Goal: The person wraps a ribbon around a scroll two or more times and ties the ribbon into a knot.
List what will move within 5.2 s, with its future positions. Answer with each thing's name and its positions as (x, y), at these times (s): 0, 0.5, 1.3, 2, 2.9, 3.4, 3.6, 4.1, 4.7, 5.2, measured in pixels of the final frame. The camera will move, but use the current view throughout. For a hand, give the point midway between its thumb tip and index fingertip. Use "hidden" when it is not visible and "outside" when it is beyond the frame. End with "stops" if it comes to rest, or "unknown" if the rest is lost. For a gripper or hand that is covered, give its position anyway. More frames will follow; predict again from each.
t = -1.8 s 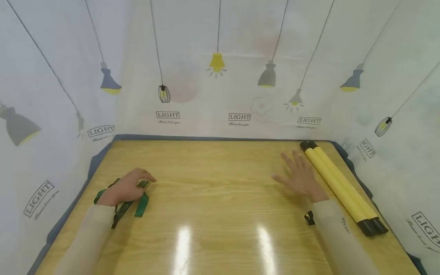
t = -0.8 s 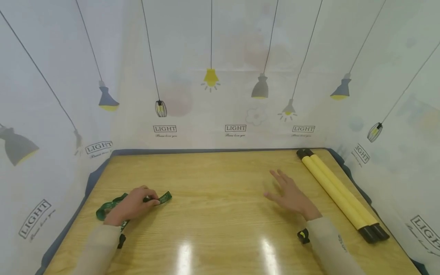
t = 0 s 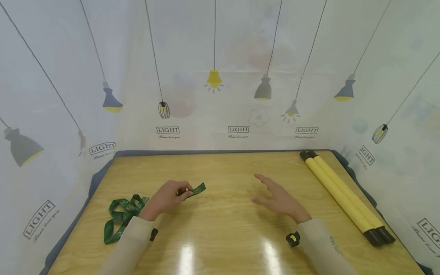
green patterned ribbon: (129, 210) (136, 208) (139, 210) (145, 208) (188, 205) (182, 204) (181, 204) (181, 207) stops
left hand: (195, 191) (217, 199) (229, 206) (210, 205) (186, 205) (178, 203) stops
right hand: (252, 183) (235, 188) (231, 207) (242, 199) (269, 191) (283, 193) (286, 195) (291, 199) (296, 179) (312, 171)

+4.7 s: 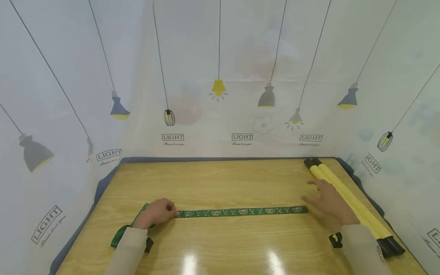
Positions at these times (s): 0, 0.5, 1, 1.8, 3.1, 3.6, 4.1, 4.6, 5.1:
yellow scroll with black ends: (349, 203) (349, 203) (349, 202) (345, 199) (272, 201) (243, 212) (232, 217) stops
right hand: (301, 187) (317, 178) (331, 182) (327, 181) (265, 179) (238, 192) (226, 200) (224, 200) (235, 190)

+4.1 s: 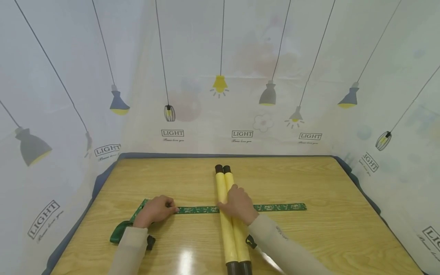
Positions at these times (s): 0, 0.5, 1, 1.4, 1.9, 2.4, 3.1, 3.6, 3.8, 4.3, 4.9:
green patterned ribbon: (187, 210) (186, 210) (187, 209) (186, 213) (186, 214) (188, 212) (197, 209) (203, 208) (207, 207) (212, 207) (217, 207)
left hand: (179, 207) (179, 207) (179, 207) (176, 209) (175, 212) (173, 212) (167, 206) (155, 206) (150, 206) (128, 202) (102, 202)
right hand: (225, 197) (224, 197) (235, 188) (254, 191) (261, 200) (263, 202) (274, 197) (291, 193) (298, 192) (314, 189) (334, 193)

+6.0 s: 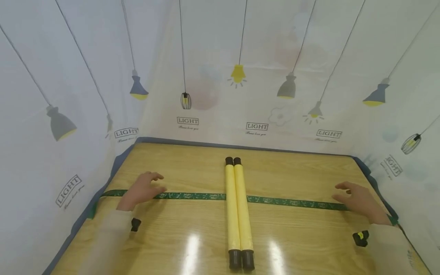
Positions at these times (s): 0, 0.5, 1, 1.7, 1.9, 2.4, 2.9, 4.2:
left hand: (168, 181) (191, 188) (189, 194) (188, 192) (187, 190) (191, 181) (198, 169) (230, 168)
right hand: (329, 188) (296, 188) (290, 198) (292, 201) (293, 199) (292, 187) (285, 172) (250, 163)

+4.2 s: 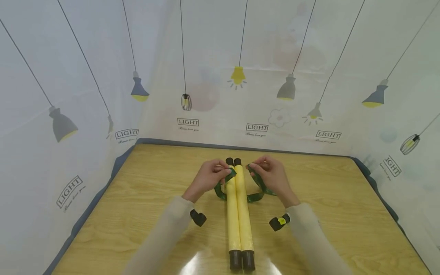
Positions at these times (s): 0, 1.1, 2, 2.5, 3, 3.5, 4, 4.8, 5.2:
green patterned ribbon: (226, 196) (238, 188) (240, 181) (237, 183) (238, 181) (238, 179) (237, 187) (237, 192) (237, 192)
left hand: (231, 169) (239, 175) (237, 171) (224, 168) (216, 168) (201, 170) (186, 179) (176, 189) (176, 190)
right hand: (250, 163) (239, 175) (248, 179) (256, 179) (264, 173) (278, 177) (292, 183) (294, 192) (295, 192)

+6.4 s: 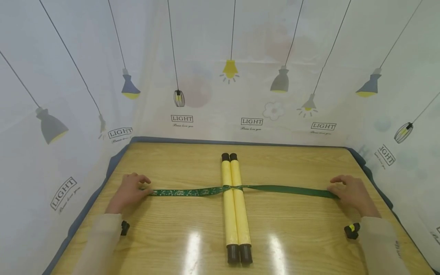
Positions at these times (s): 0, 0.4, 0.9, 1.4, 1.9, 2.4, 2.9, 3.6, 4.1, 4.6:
left hand: (156, 185) (183, 188) (205, 191) (208, 193) (210, 188) (218, 182) (222, 181) (223, 181) stops
right hand: (323, 181) (315, 182) (313, 192) (314, 191) (309, 180) (292, 170) (273, 164) (244, 160) (229, 160) (226, 178)

